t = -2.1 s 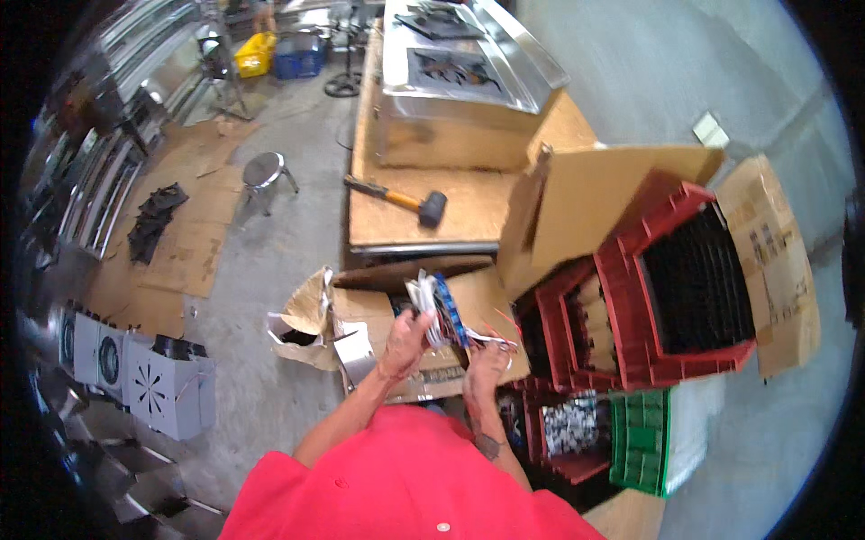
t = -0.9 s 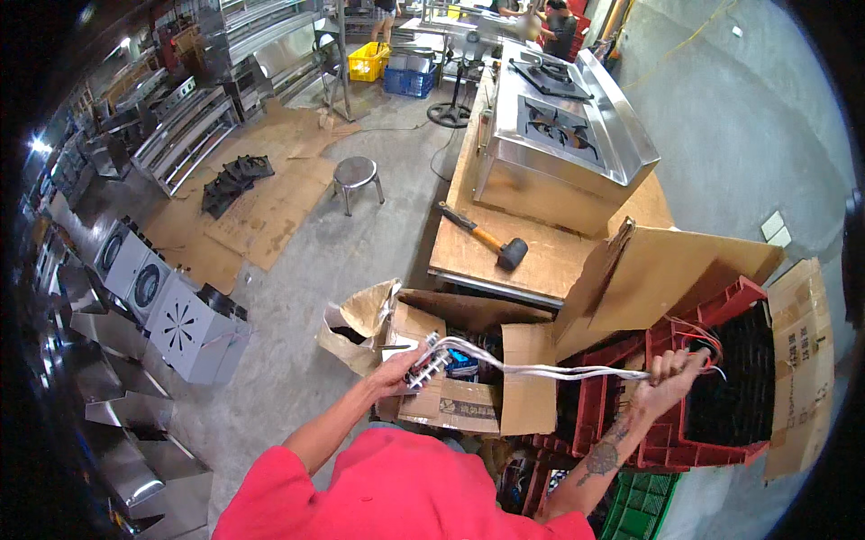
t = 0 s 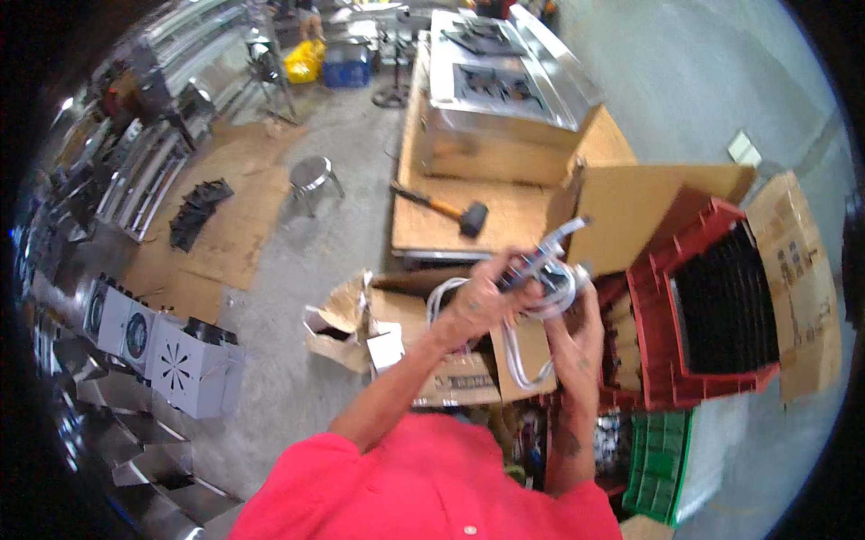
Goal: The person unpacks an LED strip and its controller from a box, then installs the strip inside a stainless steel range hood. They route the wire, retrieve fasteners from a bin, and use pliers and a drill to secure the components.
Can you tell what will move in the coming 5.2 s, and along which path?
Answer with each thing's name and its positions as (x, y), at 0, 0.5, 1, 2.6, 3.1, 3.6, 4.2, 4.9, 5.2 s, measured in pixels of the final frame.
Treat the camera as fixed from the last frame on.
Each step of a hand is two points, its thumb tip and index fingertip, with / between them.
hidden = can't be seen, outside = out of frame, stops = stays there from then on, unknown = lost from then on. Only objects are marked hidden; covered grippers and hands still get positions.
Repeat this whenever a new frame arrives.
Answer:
blue push-button switch panel with white cable: (527, 267) (435, 258) (362, 267) hidden hidden (193, 334) (242, 337) (400, 345) (461, 371)
blue push-button switch panel with white cable: (557, 286) (586, 319) (626, 321) (596, 281) (509, 261) (452, 318) (452, 318) hidden hidden
small bent stainless steel cover: (385, 347) (385, 347) (385, 347) (385, 347) (385, 347) (385, 347) (383, 346) (459, 353) (552, 386)
long narrow stainless steel strip: hidden hidden hidden hidden hidden hidden hidden (409, 402) (460, 420)
left hand: (542, 295)/(539, 257) (438, 266)/(443, 241) (348, 260)/(380, 260) unknown
right hand: (540, 310)/(561, 268) (607, 311)/(596, 296) (657, 321)/(640, 300) (614, 281)/(600, 273) (514, 257)/(518, 247) (421, 330)/(436, 317) (375, 364)/(401, 356) (413, 364)/(424, 352) (489, 386)/(495, 378)

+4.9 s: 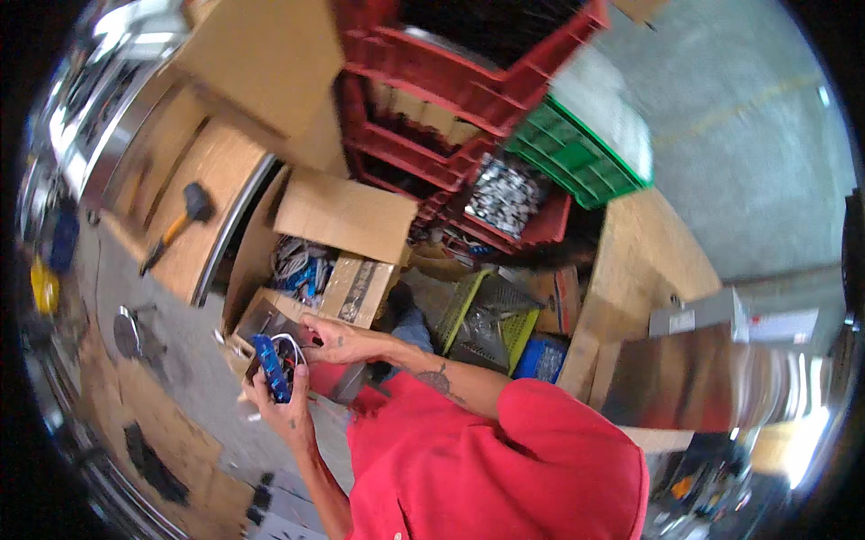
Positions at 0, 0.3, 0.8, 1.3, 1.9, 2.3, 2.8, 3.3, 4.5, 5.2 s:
blue push-button switch panel with white cable: (272, 367) (328, 315) (406, 229) (408, 256) (395, 271) (417, 242) (383, 275) (407, 329) (652, 363) (609, 341)
small bent stainless steel cover: (286, 333) (363, 256) hidden hidden hidden hidden hidden hidden hidden (605, 367)
long narrow stainless steel strip: (338, 382) (399, 334) (458, 255) (451, 279) (438, 291) (465, 268) (430, 315) (447, 392) hidden hidden
small white and blue LED module: hidden hidden hidden hidden hidden (516, 215) (543, 261) (530, 387) (574, 513) (664, 424)
left hand: (299, 368)/(273, 363) (348, 325)/(328, 302) (406, 242)/(415, 245) (413, 259)/(412, 273) (390, 271)/(404, 283) (418, 256)/(430, 264) (378, 283)/(398, 293) (404, 336)/(420, 337) (665, 359)/(658, 356) (615, 346)/(599, 341)
right hand: (300, 359)/(296, 335) (355, 297)/(354, 280) (469, 228)/(468, 234) (474, 223)/(476, 223) (494, 240)/(497, 233) (517, 216)/(516, 216) (557, 256)/(536, 243) (548, 379)/(528, 366) (584, 513)/(577, 505) (662, 426)/(663, 420)

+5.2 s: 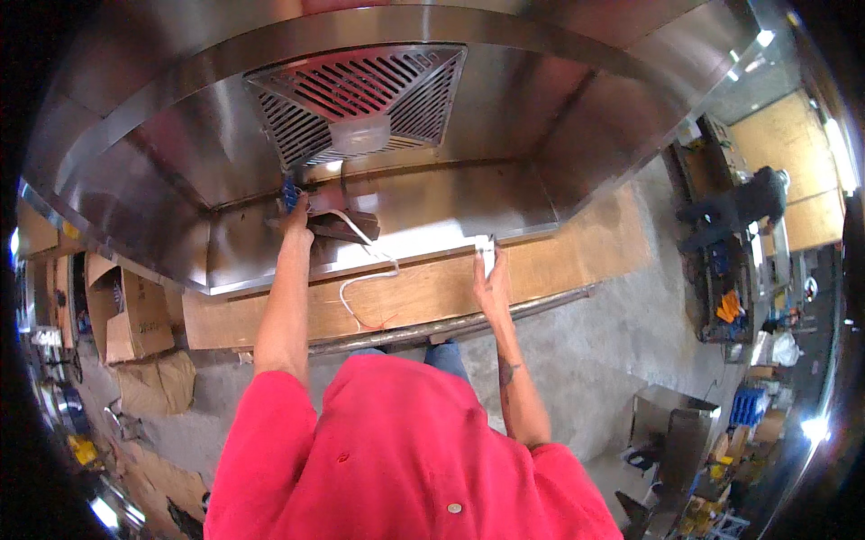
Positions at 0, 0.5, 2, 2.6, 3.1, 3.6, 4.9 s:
blue push-button switch panel with white cable: (291, 197) (317, 200) (401, 213) (387, 227) (362, 259) (300, 261) hidden
small bent stainless steel cover: (345, 225) (338, 193) stops
small white and blue LED module: (487, 254) (455, 205) (465, 209) stops
left hand: (307, 195)/(300, 204) (331, 210)/(310, 217) (304, 244)/(301, 241) (358, 288)/(343, 268) (382, 286)/(365, 261) (286, 332)/(254, 301) unknown
right hand: (478, 259)/(488, 249) (454, 210)/(463, 197) (456, 246)/(459, 245) (430, 245)/(431, 247) (524, 169)/(512, 175) (396, 235)/(398, 239) unknown

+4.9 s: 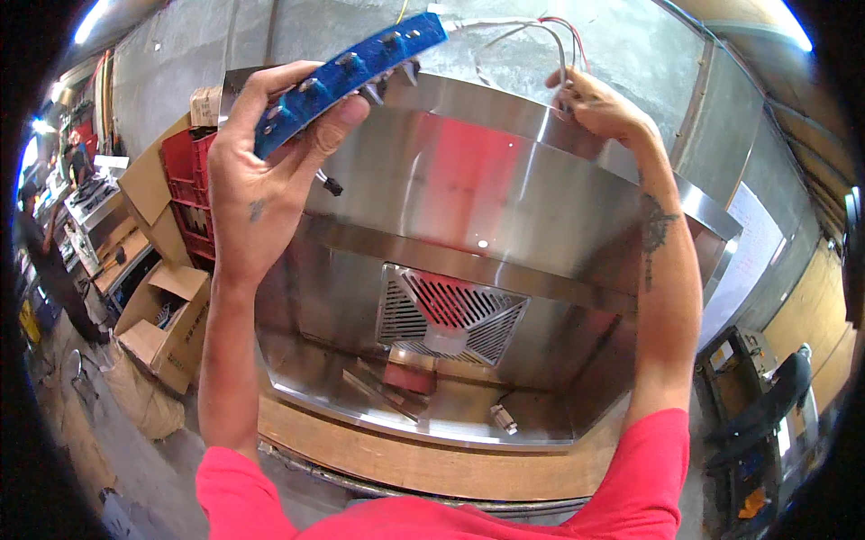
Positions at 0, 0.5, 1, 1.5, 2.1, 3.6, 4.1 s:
blue push-button switch panel with white cable: (349, 81) hidden hidden hidden hidden (517, 48) (546, 55)
left hand: (354, 108)/(330, 70) (400, 30)/(378, 27) outside outside outside (517, 61)/(517, 23) (513, 73)/(505, 66)
right hand: (563, 91)/(551, 85) (558, 78)/(555, 70) (555, 166)/(552, 160) (540, 130)/(535, 112) (497, 127)/(503, 114) (535, 71)/(528, 61) (553, 67)/(547, 66)

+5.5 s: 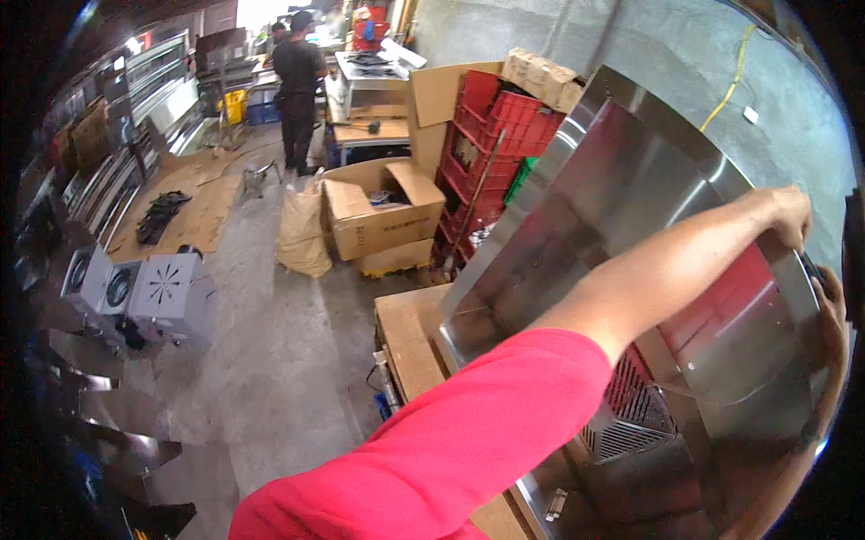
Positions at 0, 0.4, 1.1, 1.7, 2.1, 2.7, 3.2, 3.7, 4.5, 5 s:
blue push-button switch panel with white cable: (811, 270) (803, 252) (799, 253) hidden hidden (792, 260) (791, 261) (788, 256) (789, 245) (797, 261)
left hand: (791, 247)/(793, 235) (787, 240)/(788, 228) (782, 239)/(785, 229) (783, 246)/(784, 232) (790, 253)/(788, 240) (784, 241)/(775, 230) stops
right hand: (816, 273)/(815, 266) (811, 264)/(808, 264) (808, 266)/(806, 273) (813, 283)/(806, 294) (820, 302)/(813, 298) (808, 291)/(803, 286) (806, 290)/(801, 284) (802, 282)/(796, 275) (800, 265)/(794, 257) (803, 276)/(795, 267)

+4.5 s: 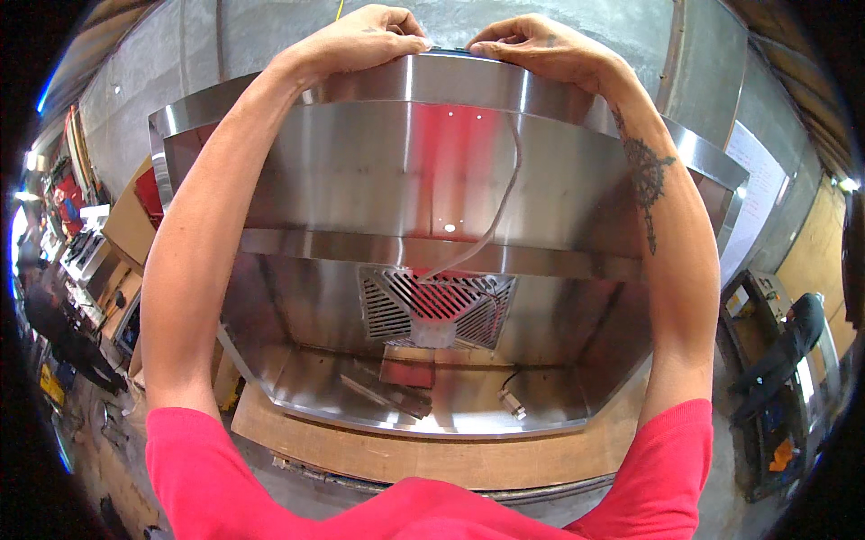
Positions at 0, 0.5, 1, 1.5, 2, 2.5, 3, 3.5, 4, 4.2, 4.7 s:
blue push-button switch panel with white cable: (450, 51) (470, 54) (493, 59) hidden hidden hidden hidden hidden hidden hidden hidden
left hand: (430, 47)/(420, 51) (440, 52)/(421, 55) (458, 65)/(426, 69) (458, 112)/(401, 69) (406, 266)/(402, 260) (386, 309)/(396, 309) (425, 260)/(433, 256) (433, 270)/(436, 273) (448, 240)/(450, 234) stops
right hand: (478, 53)/(474, 55) (490, 58)/(481, 60) (523, 42)/(547, 70) (521, 49)/(545, 80) (449, 265)/(461, 260) (533, 329)/(508, 340) (579, 316)/(555, 325) (585, 300)/(562, 310) (596, 295)/(571, 302) stops

